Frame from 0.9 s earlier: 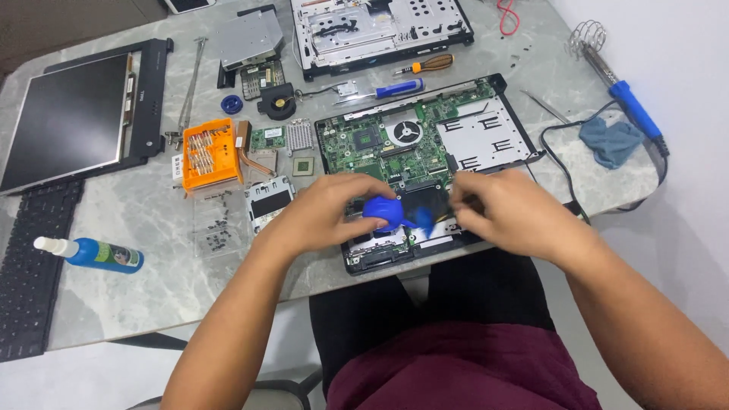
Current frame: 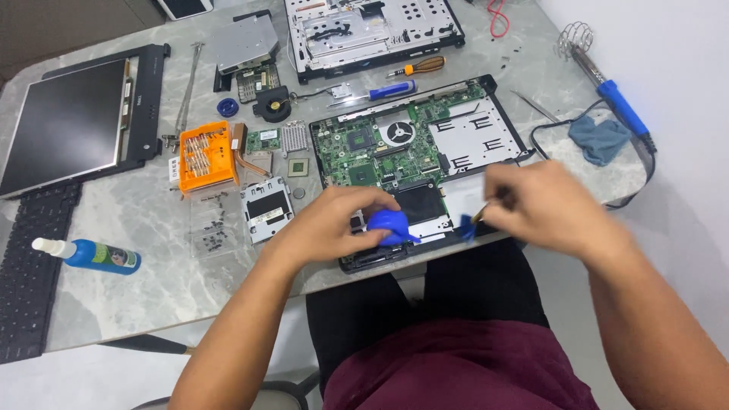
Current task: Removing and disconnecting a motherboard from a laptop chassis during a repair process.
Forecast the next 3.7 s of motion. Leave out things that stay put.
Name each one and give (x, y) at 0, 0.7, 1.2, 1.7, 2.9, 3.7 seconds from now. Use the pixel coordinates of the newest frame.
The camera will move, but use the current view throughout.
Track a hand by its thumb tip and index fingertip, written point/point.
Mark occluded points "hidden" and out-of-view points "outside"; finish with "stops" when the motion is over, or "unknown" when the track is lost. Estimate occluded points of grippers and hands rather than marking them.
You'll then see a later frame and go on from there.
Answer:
blue rubber air blower: (388, 227) (436, 185) (446, 181) (456, 199) (397, 167) (314, 232)
small blue-bristled brush: (476, 219) (488, 174) (481, 190) (536, 189) (499, 145) (375, 219)
left hand: (388, 236)/(399, 211) (437, 208)/(443, 172) (447, 200)/(451, 169) (460, 209)/(462, 187) (398, 185)/(387, 140) (311, 254)/(308, 201)
right hand: (492, 210)/(493, 207) (522, 174)/(512, 169) (515, 179)/(506, 176) (556, 186)/(558, 186) (536, 139)/(527, 136) (398, 206)/(391, 209)

